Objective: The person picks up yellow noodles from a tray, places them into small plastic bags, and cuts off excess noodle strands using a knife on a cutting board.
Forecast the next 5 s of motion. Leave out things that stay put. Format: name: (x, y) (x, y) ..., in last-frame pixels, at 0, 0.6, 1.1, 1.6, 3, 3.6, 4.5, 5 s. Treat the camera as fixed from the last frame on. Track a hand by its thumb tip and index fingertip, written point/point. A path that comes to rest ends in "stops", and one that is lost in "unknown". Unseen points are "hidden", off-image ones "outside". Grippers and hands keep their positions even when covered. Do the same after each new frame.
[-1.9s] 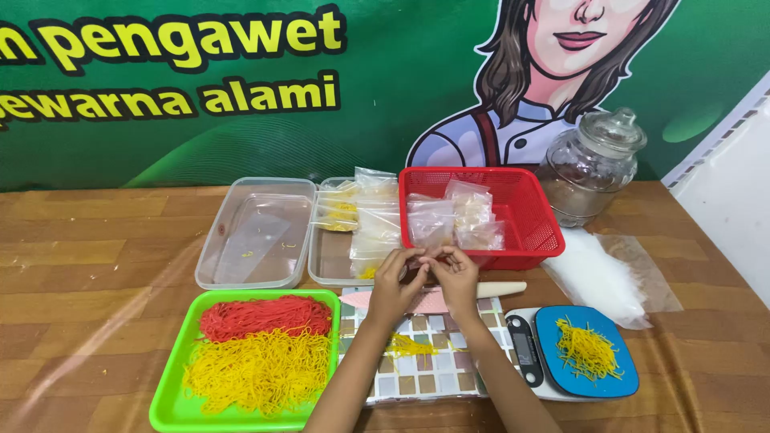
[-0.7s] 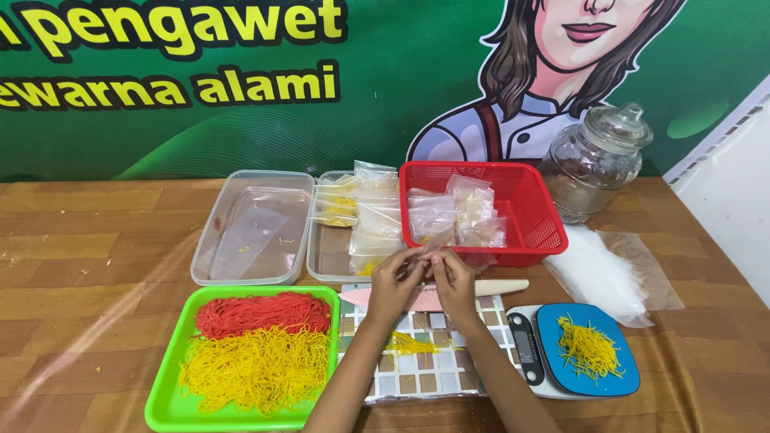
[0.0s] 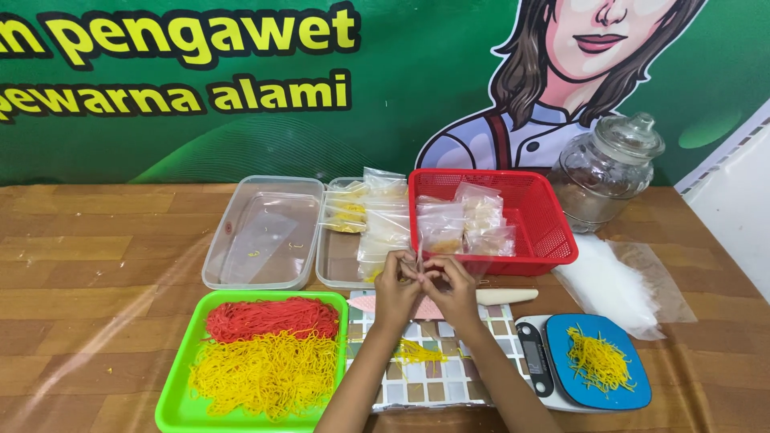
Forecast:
small clear plastic bag: (450, 266) (448, 267) (452, 263) (449, 258) (452, 268) (452, 278) (438, 274) (435, 280)
left hand: (428, 275)/(415, 260) (433, 279)/(416, 266) (436, 277)/(437, 262) (441, 278)/(445, 274) (448, 288)/(447, 288) (452, 307)/(447, 270) (423, 279)/(419, 280) (427, 281)/(426, 282)
right hand: (419, 275)/(424, 267) (412, 286)/(415, 277) (437, 267)/(436, 266) (443, 263)/(443, 288) (432, 265)/(446, 257) (442, 268)/(450, 258) (451, 264)/(455, 275) (434, 272)/(443, 285)

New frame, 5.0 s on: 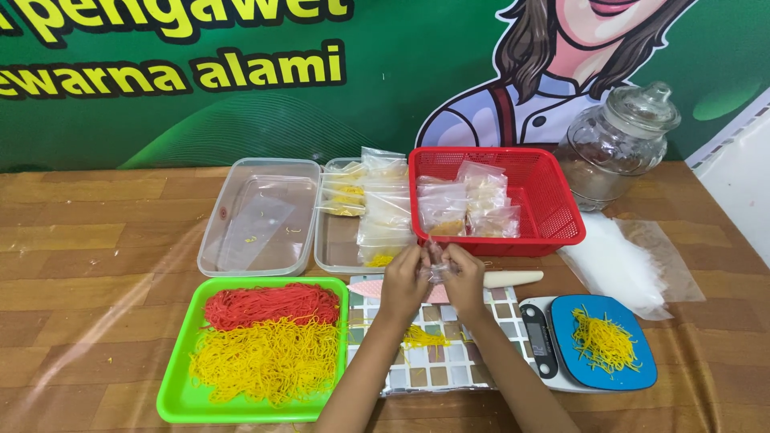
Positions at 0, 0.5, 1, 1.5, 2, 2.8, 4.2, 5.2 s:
small clear plastic bag: (436, 263) (432, 257) (434, 259) (431, 254) (436, 254) (422, 250) (423, 257) (411, 246)
left hand: (428, 265)/(426, 267) (426, 266)/(421, 252) (423, 263)/(425, 261) (427, 256)/(421, 232) (437, 259)/(422, 260) (426, 247)/(397, 232) (427, 269)/(402, 220) (420, 244)/(414, 234)
right hand: (434, 255)/(444, 268) (428, 251)/(435, 241) (437, 257)/(448, 246) (431, 251)/(445, 237) (432, 256)/(451, 236) (431, 250)/(442, 240) (436, 255)/(436, 244) (417, 265)/(423, 252)

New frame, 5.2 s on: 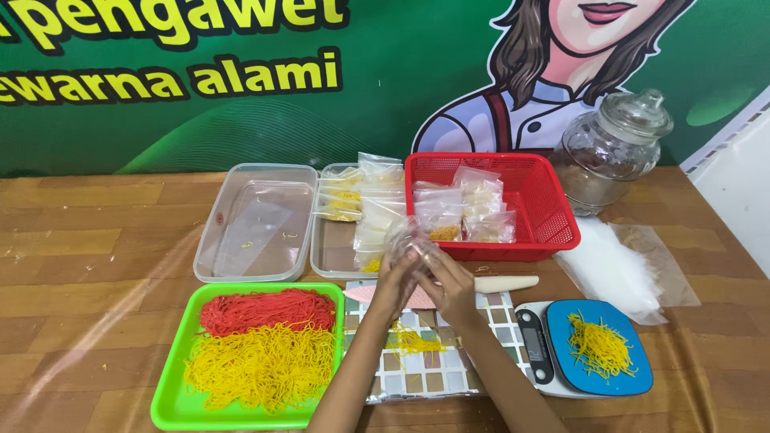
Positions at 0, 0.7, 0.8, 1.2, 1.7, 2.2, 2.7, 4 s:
small clear plastic bag: (407, 250) (396, 258) (397, 253) (390, 254) (396, 252) (395, 257) (395, 254) (390, 252)
left hand: (416, 248)/(410, 239) (378, 239)/(401, 232) (390, 243)/(406, 234) (378, 236)/(392, 228) (384, 240)/(388, 226) (385, 243)/(386, 226) (385, 241)/(386, 226) (379, 240)/(380, 228)
right hand: (413, 270)/(419, 257) (404, 273)/(399, 267) (403, 274)/(393, 265) (463, 256)/(449, 250) (604, 359)/(596, 331) (590, 343)/(601, 337) (642, 309)/(635, 308) (571, 361)/(579, 307)

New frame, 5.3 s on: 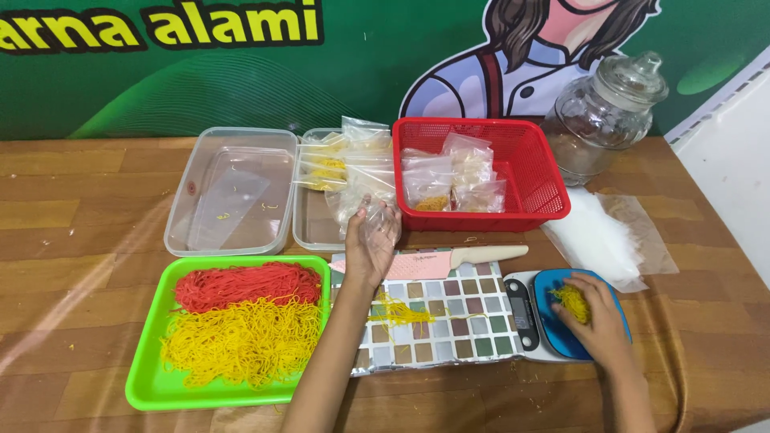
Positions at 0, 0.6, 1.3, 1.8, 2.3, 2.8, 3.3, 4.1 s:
small clear plastic bag: (378, 223) (377, 224) (375, 231) (422, 260) (461, 289) (467, 292) (462, 296) (456, 301)
small portion of yellow noodles: (573, 303) (577, 301) (578, 306) (606, 291) (563, 263) (476, 291) (469, 296) (454, 304)
left hand: (365, 210)/(366, 198) (363, 209)/(365, 198) (352, 213)/(368, 205) (403, 243)/(424, 242) (442, 270)/(459, 272) (439, 272)/(470, 272) (441, 272)/(476, 271) (440, 280)/(467, 281)
right hand: (556, 307)/(563, 283) (569, 307)/(576, 276) (578, 311)/(572, 299) (620, 291)/(622, 271) (580, 275)/(585, 247) (486, 298)/(488, 278) (474, 303)/(481, 282) (477, 303)/(483, 284)

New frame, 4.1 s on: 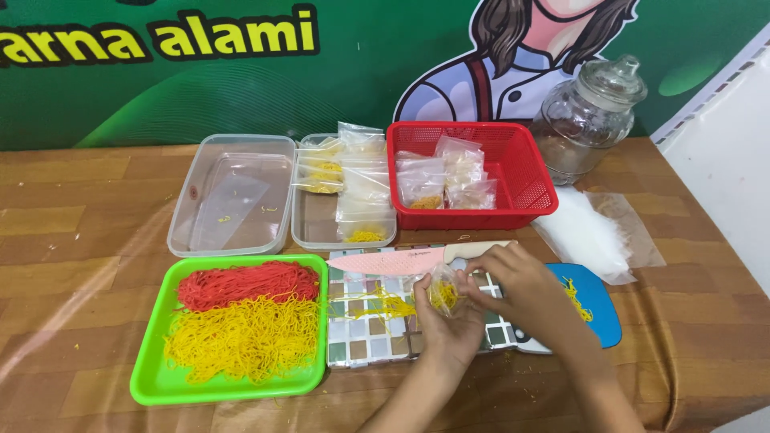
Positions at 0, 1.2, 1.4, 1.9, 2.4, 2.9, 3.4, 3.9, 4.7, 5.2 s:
right hand: (465, 291)/(471, 273) (462, 295)/(463, 286) (490, 293)/(480, 271) (473, 316)/(474, 310) (578, 301)/(582, 273) (569, 306)/(566, 296) (590, 287)/(587, 277) (461, 280)/(468, 271) (517, 264)/(510, 249) (547, 302)/(562, 289)

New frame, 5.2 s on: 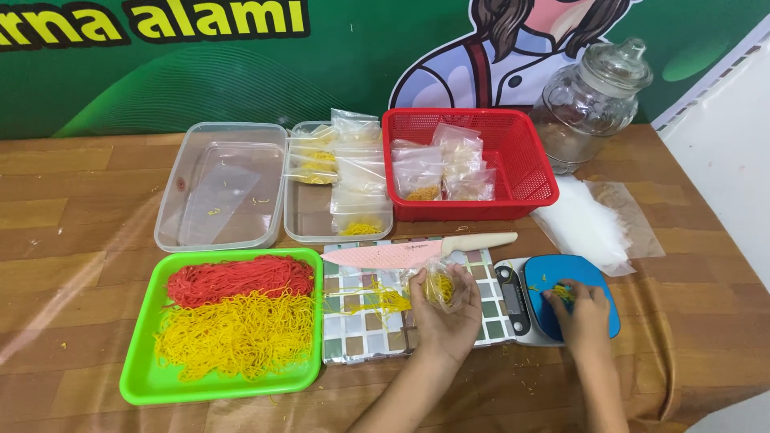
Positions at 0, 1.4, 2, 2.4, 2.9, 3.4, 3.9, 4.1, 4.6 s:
small clear plastic bag: (444, 286) (440, 282) (460, 244) (467, 263) (447, 242) (426, 196) (417, 202) stops
small portion of yellow noodles: (442, 287) (439, 284) (457, 254) (455, 290) (432, 270) (420, 221) (411, 231) (408, 228) (413, 235)
left hand: (427, 268)/(447, 267) (429, 272)/(450, 271) (414, 310)/(428, 301) (463, 305)/(442, 260) (415, 270)/(425, 255) (419, 239)/(406, 211) (395, 223)/(397, 221) (396, 225)/(396, 221) (399, 229)/(389, 223)
right hand: (547, 293)/(562, 279) (440, 298)/(450, 282) (474, 231)/(471, 223) (497, 209)/(491, 214) (540, 193)/(542, 182) (427, 235)/(434, 216) (429, 230)/(429, 230) (421, 241)/(424, 241) (427, 232)/(435, 233)

